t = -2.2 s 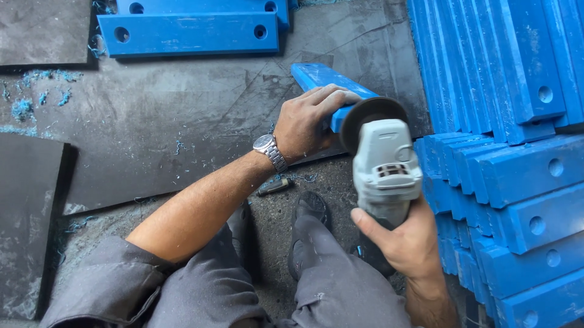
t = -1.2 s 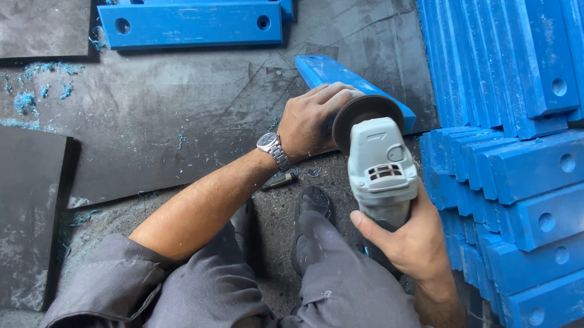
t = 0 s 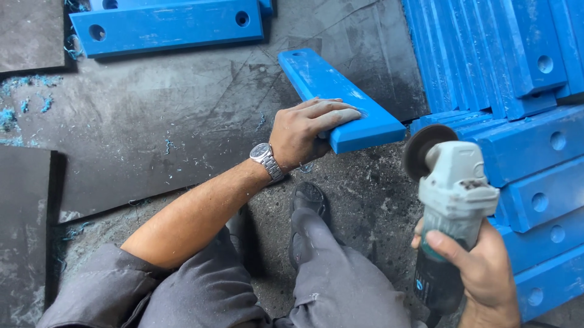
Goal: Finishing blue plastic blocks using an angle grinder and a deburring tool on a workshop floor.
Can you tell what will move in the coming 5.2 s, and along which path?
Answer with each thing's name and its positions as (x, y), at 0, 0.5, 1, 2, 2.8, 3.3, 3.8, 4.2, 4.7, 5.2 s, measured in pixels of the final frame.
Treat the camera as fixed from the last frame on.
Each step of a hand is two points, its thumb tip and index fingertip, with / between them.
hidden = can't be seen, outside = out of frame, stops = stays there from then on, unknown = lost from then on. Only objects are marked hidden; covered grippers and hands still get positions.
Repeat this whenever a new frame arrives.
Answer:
blue plastic block with two holes: (334, 95) (322, 90) (262, 120) (240, 113) (245, 100) (265, 94) (251, 112) (235, 125) (244, 122) (238, 116)
angle grinder: (452, 217) (445, 200) (397, 192) (361, 166) (346, 162) stops
left hand: (340, 141)/(359, 112) (317, 144)/(328, 113) (219, 169)/(214, 146) (184, 158)/(173, 152) (195, 153)/(189, 135) (252, 138)/(237, 99) (222, 134)/(226, 109) (242, 134)/(235, 122) (225, 141)/(220, 125) (269, 141)/(280, 113)
right hand: (435, 233)/(431, 206) (429, 213)/(426, 189) (394, 201)/(387, 190) (349, 184)/(365, 162) (296, 177)/(308, 147) (289, 155)/(277, 119) (326, 103)/(339, 79) (285, 128)/(284, 115) (267, 200)/(262, 182) (265, 199)/(262, 188)

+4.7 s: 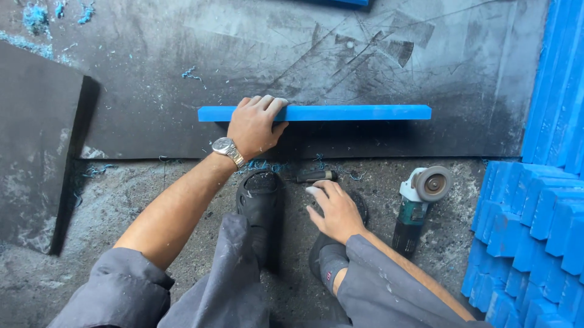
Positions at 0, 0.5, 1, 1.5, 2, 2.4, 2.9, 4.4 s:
blue plastic block with two holes: (315, 113) (313, 106) (308, 94) (317, 116) (311, 127) (305, 121) (305, 121) outside
small deburring tool: (315, 176) (315, 176) (315, 176) (309, 195) (311, 204) (303, 212) (315, 198) (339, 176)
left hand: (284, 126)/(284, 105) (337, 149)/(369, 127) (270, 121)/(266, 86) (273, 128)/(284, 119) (278, 158)/(290, 108) (268, 148)/(282, 101) (267, 165)/(263, 129) outside
right hand: (309, 209)/(309, 188) (307, 208)/(308, 195) (310, 197)/(307, 174) (315, 203)/(316, 187) (310, 214)/(313, 199) (309, 226)/(305, 208) (317, 206)/(317, 192) outside

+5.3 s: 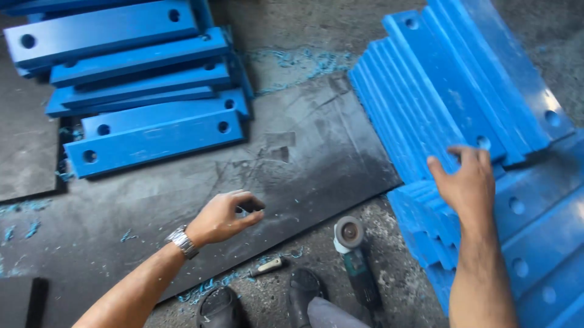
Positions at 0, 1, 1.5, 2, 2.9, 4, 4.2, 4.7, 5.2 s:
blue plastic block with two holes: hidden (326, 148) (223, 243) (253, 218) (255, 227) stops
angle grinder: (355, 260) (355, 260) (355, 260) (382, 246) (378, 222) (368, 220) (366, 220) (345, 224) (351, 218)
left hand: (260, 216)/(259, 207) (249, 208)/(251, 175) (212, 255)/(206, 241) (244, 232)/(239, 213) (243, 240)/(240, 227) (234, 242)/(226, 231) stops
right hand: (432, 161)/(453, 150) (390, 201)/(385, 167) (358, 302)/(348, 300) (375, 300)/(384, 289) (374, 239)/(361, 230) (352, 232)/(359, 215) (349, 231)/(356, 216) (330, 238)/(339, 221) (333, 233)/(342, 218)

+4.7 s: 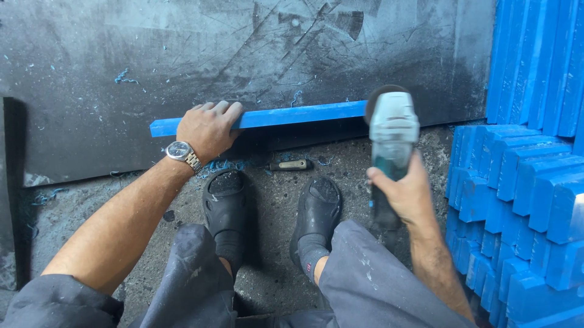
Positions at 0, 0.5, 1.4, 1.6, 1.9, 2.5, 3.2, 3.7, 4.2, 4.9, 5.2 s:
blue plastic block with two holes: (272, 118) (274, 116) (275, 118) (278, 117) (287, 118) (334, 115) (342, 115) (341, 116) (334, 115) (329, 114) (335, 113)
angle grinder: (392, 153) (405, 150) (332, 156) (343, 157) (428, 170) (408, 160) (332, 164) (333, 167) (362, 163) (313, 170) (266, 172)
left hand: (240, 130)/(235, 113) (239, 129)/(234, 112) (234, 131)/(233, 112) (229, 127)/(231, 112) (207, 134)/(200, 121) (241, 142)/(239, 122) (237, 143)/(238, 123) (238, 141)/(237, 122) (233, 143)/(232, 122) (232, 141)/(226, 123) (230, 141)/(226, 120)
right hand: (372, 170)/(391, 150) (380, 167)/(397, 149) (323, 178)/(340, 150) (330, 181)/(343, 155) (410, 183)/(418, 166) (394, 182)/(403, 156) (322, 198)/(332, 156) (324, 193)/(335, 155) (345, 187)/(351, 158) (298, 204)/(303, 162) (259, 207)/(264, 153)

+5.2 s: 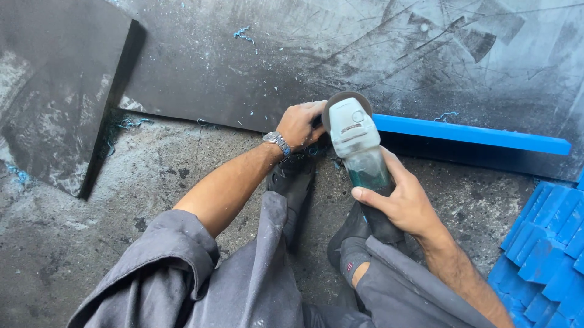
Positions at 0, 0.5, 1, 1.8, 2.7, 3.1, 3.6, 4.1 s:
blue plastic block with two holes: (445, 131) (442, 131) (436, 132) (438, 135) (450, 139) (429, 131) (427, 131) (443, 112)
angle grinder: (365, 164) (373, 169) (470, 198) (380, 180) (443, 200) (418, 192) (530, 208) (527, 236)
left hand: (326, 125)/(332, 105) (328, 124)/(333, 106) (322, 127)/(331, 108) (323, 127)/(332, 108) (350, 135)/(363, 119) (328, 131)/(343, 114) (329, 130)/(345, 111) (350, 117)/(355, 88)
right hand: (358, 193)/(372, 146) (366, 197)/(378, 154) (452, 220)/(456, 196) (376, 207)/(376, 164) (429, 215)/(431, 193) (407, 208)/(413, 187) (515, 211)/(511, 201) (519, 246)/(509, 226)

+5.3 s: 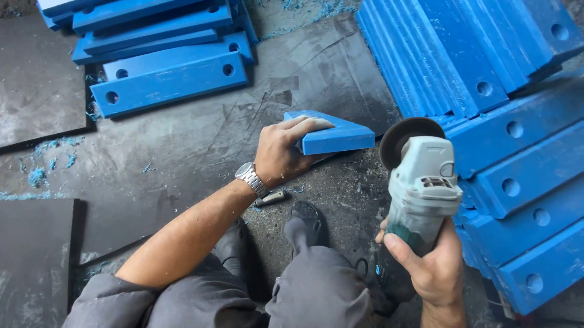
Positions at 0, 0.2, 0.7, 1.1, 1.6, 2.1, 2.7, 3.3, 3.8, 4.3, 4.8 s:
blue plastic block with two holes: (333, 131) (333, 133) (326, 137) (323, 135) (307, 137) (305, 136) (320, 140) (324, 146) (335, 107) (235, 157) (234, 152)
angle grinder: (418, 210) (412, 206) (405, 206) (398, 206) (374, 208) (367, 211) (416, 238) (466, 236) (446, 233) (386, 203) (354, 189)
left hand: (330, 151)/(330, 124) (328, 156)/(330, 128) (328, 158)/(328, 131) (328, 159)/(327, 133) (322, 162)/(325, 134) (322, 163)/(325, 136) (334, 175)/(345, 149) (333, 178)/(343, 152) (312, 128)/(309, 108) (261, 160)/(266, 146) (249, 156)/(253, 144)
right hand: (391, 236)/(406, 204) (386, 235)/(403, 201) (379, 236)/(395, 202) (374, 243)/(390, 199) (358, 242)/(369, 194) (355, 244)/(367, 190) (409, 278)/(410, 236) (454, 264)/(444, 234) (437, 255)/(433, 228) (374, 220)/(379, 201) (343, 203)/(348, 191)

